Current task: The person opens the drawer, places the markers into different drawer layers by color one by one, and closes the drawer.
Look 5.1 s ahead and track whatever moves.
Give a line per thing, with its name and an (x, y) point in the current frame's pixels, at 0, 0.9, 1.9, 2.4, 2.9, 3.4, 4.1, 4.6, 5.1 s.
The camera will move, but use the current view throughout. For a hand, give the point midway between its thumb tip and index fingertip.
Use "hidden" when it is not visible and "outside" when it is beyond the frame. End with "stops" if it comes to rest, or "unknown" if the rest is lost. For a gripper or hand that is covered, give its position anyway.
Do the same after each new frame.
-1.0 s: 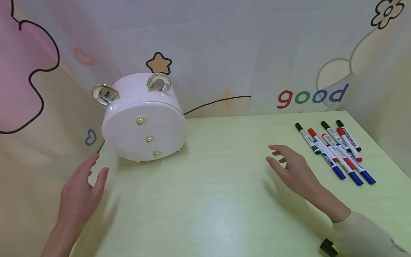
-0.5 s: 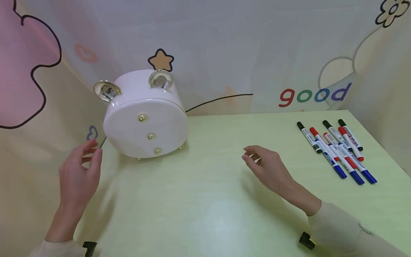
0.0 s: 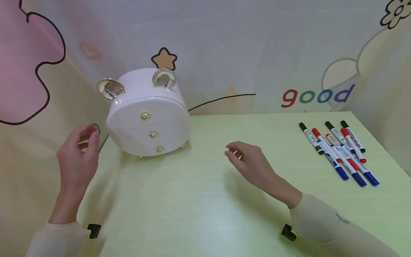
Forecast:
white bear-shaped drawer organizer: (148, 114) (148, 114) (148, 114) (149, 114) (149, 113) (154, 115) (171, 118) (185, 119) (195, 119)
white top drawer with gold knob: (146, 114) (146, 114) (146, 114) (146, 114) (147, 113) (153, 117) (170, 122) (185, 124) (196, 124)
left hand: (105, 129) (102, 103) (110, 88) (114, 89) (114, 88) (119, 91) (138, 96) (154, 96) (166, 95)
right hand: (227, 150) (206, 125) (186, 110) (185, 108) (185, 108) (191, 110) (208, 117) (223, 120) (233, 121)

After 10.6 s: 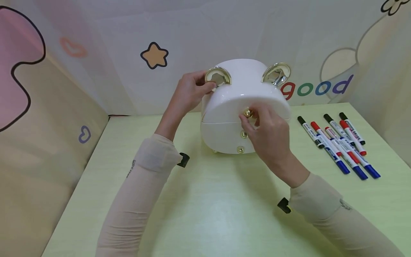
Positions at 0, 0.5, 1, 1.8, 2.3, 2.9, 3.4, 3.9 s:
white top drawer with gold knob: (248, 111) (248, 113) (249, 120) (252, 130) (254, 135) stops
right hand: (244, 116) (246, 117) (250, 126) (254, 142) (256, 150) (256, 155) (255, 157) (260, 158)

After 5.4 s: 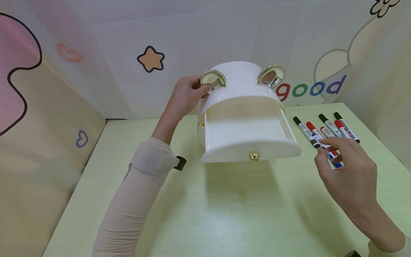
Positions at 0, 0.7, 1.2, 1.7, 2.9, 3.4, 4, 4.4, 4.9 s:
black-capped marker: (306, 132) (306, 132) (306, 132) (306, 132) (301, 127) (299, 126) (299, 124) (300, 124) (305, 122)
right hand: (317, 146) (320, 137) (313, 132) (305, 129) (297, 129) (296, 129) (295, 124) (296, 124) (300, 123)

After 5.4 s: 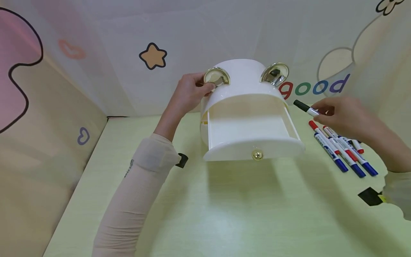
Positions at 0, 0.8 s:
black-capped marker: (314, 113) (315, 103)

